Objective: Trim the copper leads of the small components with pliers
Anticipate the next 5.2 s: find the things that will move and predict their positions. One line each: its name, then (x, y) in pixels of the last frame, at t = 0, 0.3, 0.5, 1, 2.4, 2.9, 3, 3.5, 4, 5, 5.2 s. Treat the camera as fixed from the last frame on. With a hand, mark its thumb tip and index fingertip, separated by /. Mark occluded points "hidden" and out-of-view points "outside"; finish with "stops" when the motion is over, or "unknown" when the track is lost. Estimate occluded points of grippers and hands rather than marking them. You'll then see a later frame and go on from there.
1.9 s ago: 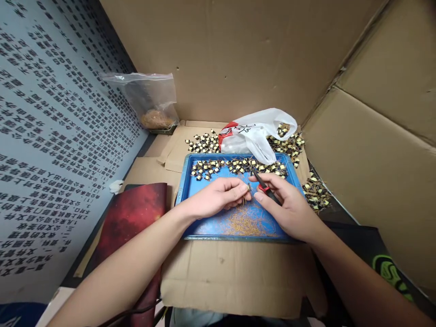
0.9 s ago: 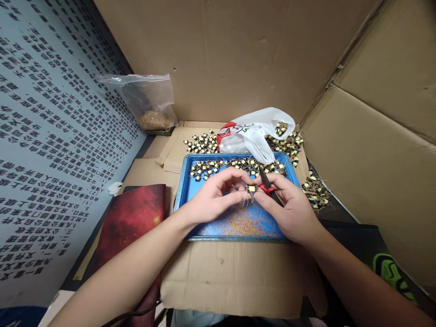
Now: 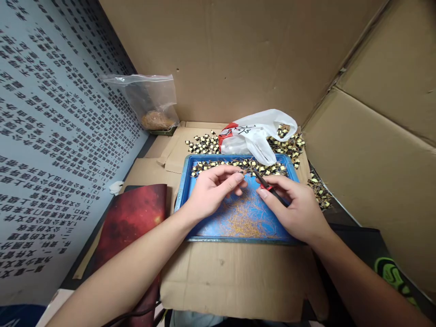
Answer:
small yellow and black component: (243, 173) (243, 172) (243, 173) (244, 173) (240, 171) (244, 178) (244, 178) (240, 173) (244, 179) stops
left hand: (244, 176)/(244, 174) (245, 177)/(244, 174) (247, 178)/(242, 177) (246, 174)/(245, 173) (240, 171)/(234, 168) (246, 179)/(239, 175) (246, 180)/(239, 177) (242, 171)/(233, 169) (247, 180)/(237, 177) (246, 178)/(238, 175) (249, 182)/(241, 179)
right hand: (260, 191)/(257, 185) (263, 189)/(258, 182) (263, 189)/(258, 181) (263, 188)/(256, 185) (264, 187)/(259, 172) (261, 190)/(255, 179) (262, 189)/(255, 179) (264, 187)/(257, 174) (262, 189)/(254, 179) (264, 189)/(257, 176) (261, 190)/(254, 180)

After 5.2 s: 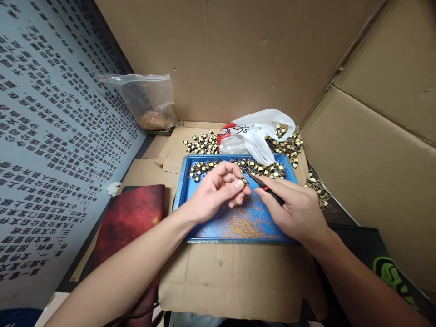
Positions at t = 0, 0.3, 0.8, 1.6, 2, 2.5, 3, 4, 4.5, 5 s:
red and black pliers: (266, 189) (282, 175) (273, 179) (267, 182) (266, 187) (275, 187) (273, 186) (280, 188) (274, 192) (275, 190)
left hand: (247, 182)/(239, 179) (247, 186)/(239, 182) (247, 184)/(241, 177) (214, 169)/(212, 171) (218, 170)/(216, 171) (250, 190)/(248, 185) (254, 199)/(244, 192) (252, 193)/(246, 187) (252, 195)/(245, 189) (245, 192)/(241, 181)
right hand: (260, 191)/(253, 180) (272, 177)/(267, 170) (265, 180)/(263, 172) (260, 185)/(257, 176) (258, 189)/(254, 181) (251, 195)/(247, 178) (251, 187)/(252, 195) (257, 190)/(249, 177) (253, 193)/(249, 192) (253, 198)/(246, 178)

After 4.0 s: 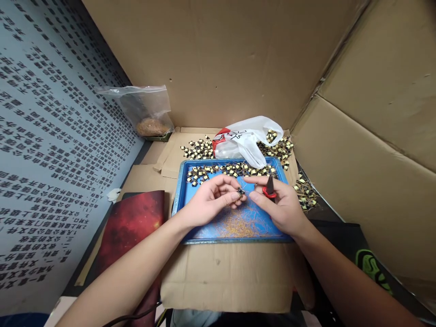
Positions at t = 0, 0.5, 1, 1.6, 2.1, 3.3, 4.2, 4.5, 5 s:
red and black pliers: (270, 191) (265, 194) (266, 193) (267, 196) (267, 196) (265, 195) (262, 194) stops
small yellow and black component: (241, 193) (240, 194) (239, 191) (240, 192) (242, 196) (242, 199) (244, 201) stops
left hand: (244, 196)/(239, 190) (244, 198)/(238, 193) (238, 196)/(234, 185) (239, 197)/(244, 182) (241, 199)/(248, 177) (247, 201)/(245, 212) (248, 202)/(242, 213) (249, 204)/(240, 215) (248, 206)/(245, 216)
right hand: (249, 193)/(242, 181) (246, 195)/(242, 195) (246, 201)/(239, 182) (248, 198)/(244, 186) (248, 195)/(246, 194) (245, 200)/(244, 202) (245, 202)/(251, 207) (243, 206)/(253, 209) (243, 210)/(252, 210)

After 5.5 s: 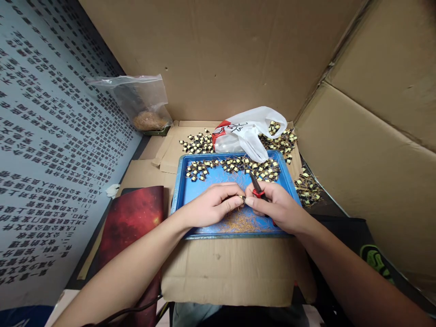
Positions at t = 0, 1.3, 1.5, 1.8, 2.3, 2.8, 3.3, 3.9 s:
red and black pliers: (259, 191) (266, 190) (266, 195) (267, 195) (268, 197) (268, 196) (268, 193) (268, 190)
left hand: (247, 200)/(245, 210) (249, 200)/(239, 212) (248, 198)/(235, 211) (245, 195)/(240, 209) (246, 199)/(254, 200) (247, 199)/(249, 206) (246, 199)/(256, 199) (248, 204)/(244, 213)
right hand: (241, 203)/(252, 204) (251, 196)/(250, 195) (246, 203)/(243, 198) (245, 199)/(242, 193) (245, 200)/(244, 197) (246, 200)/(242, 190) (246, 198)/(244, 183) (248, 199)/(243, 182)

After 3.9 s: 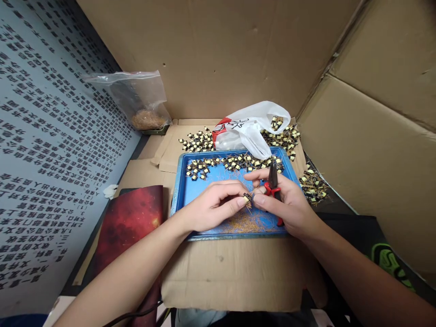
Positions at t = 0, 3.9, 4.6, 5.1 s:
red and black pliers: (273, 187) (262, 189) stops
small yellow and black component: (247, 198) (226, 182) (235, 186) (237, 183)
left hand: (252, 202)/(248, 212) (227, 182)/(223, 196) (238, 184)/(231, 202) (237, 189)/(233, 175)
right hand: (252, 197)/(246, 179) (266, 176)/(253, 176) (238, 191)/(229, 181) (244, 184)/(233, 177)

